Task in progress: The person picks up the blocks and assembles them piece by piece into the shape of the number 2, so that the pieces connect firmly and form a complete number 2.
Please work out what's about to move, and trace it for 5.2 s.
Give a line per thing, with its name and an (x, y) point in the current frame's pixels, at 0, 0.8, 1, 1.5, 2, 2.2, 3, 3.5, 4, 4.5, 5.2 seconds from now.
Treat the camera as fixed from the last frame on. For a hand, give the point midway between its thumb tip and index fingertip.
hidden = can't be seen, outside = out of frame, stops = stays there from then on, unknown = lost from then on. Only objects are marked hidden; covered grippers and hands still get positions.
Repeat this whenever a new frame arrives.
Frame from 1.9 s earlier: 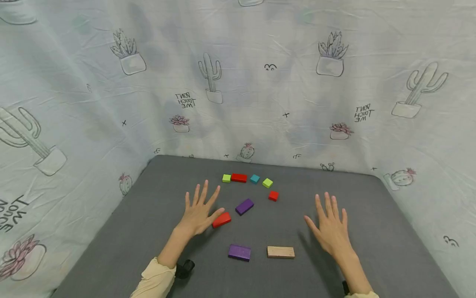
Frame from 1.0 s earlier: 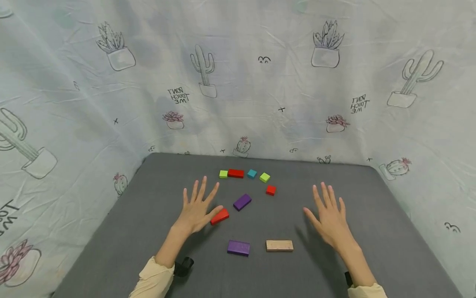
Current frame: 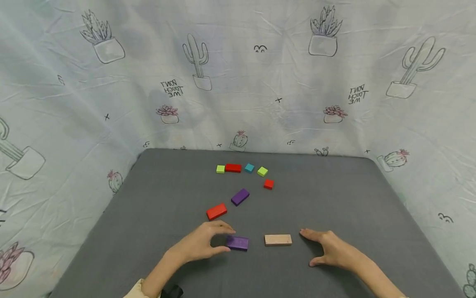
light purple rectangular block: (237, 243) (239, 241) (241, 239) (246, 235) (248, 237) (248, 238) stops
left hand: (230, 244) (239, 244) (241, 243) (245, 240) (247, 241) (248, 242) (250, 246) stops

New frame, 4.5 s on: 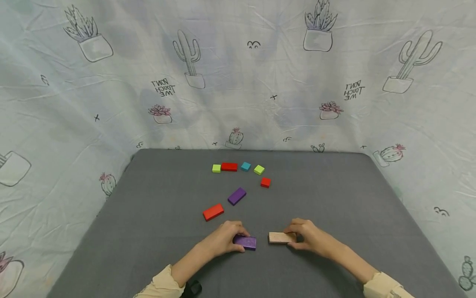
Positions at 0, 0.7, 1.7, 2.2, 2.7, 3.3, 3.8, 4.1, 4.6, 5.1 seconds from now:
natural wood rectangular block: (282, 238) (275, 239) (270, 241) (268, 238) (262, 239) (260, 238) (265, 243) stops
left hand: (245, 247) (246, 248) (246, 248) (245, 246) (245, 247) (245, 246) (234, 220) (214, 209) (214, 215) (215, 216)
right hand: (283, 242) (277, 243) (271, 245) (266, 245) (252, 245) (249, 247) (249, 247) (249, 248) (254, 253) (254, 253)

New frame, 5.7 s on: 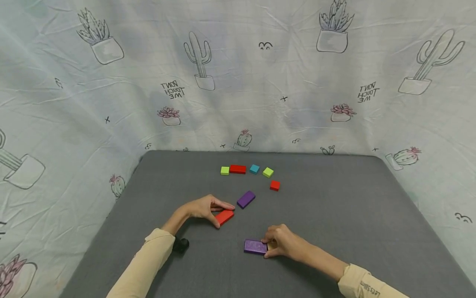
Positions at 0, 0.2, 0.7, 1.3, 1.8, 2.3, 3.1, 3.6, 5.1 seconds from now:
red rectangular block: (224, 217) (225, 216) (227, 211) (236, 211) (244, 212) (249, 222) (256, 229) stops
left hand: (224, 220) (225, 218) (227, 214) (237, 213) (245, 215) (250, 226) (256, 234) (259, 235) (250, 246)

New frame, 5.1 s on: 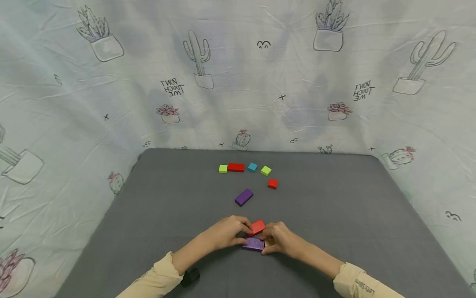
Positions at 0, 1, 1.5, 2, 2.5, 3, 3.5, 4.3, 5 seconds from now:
dark purple rectangular block: (244, 197) (244, 197) (244, 197) (244, 197) (244, 197) (244, 197) (245, 189) (261, 195) (270, 202)
right hand: (258, 250) (258, 250) (269, 207) (256, 190) (246, 196) (241, 196) (244, 190) (260, 198) (269, 204)

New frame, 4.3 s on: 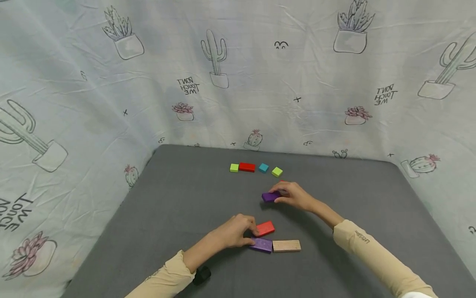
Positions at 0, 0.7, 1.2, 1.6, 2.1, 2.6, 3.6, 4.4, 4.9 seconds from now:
dark purple rectangular block: (271, 196) (281, 204) (278, 210) (274, 213) stops
right hand: (270, 199) (279, 205) (276, 212) (273, 214) stops

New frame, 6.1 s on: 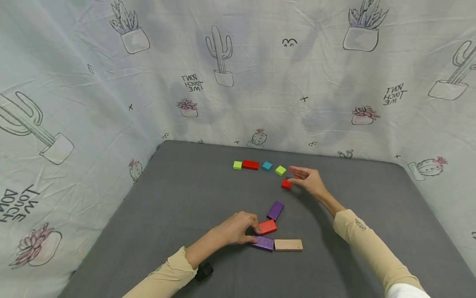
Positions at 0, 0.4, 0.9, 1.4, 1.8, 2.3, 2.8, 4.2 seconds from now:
small red square block: (286, 185) (287, 184) (287, 184) (286, 184) (286, 186) (283, 191) (282, 194) (283, 197)
right hand: (288, 176) (286, 185) (287, 185) (286, 186) (285, 189) (284, 193) (281, 195) (282, 202)

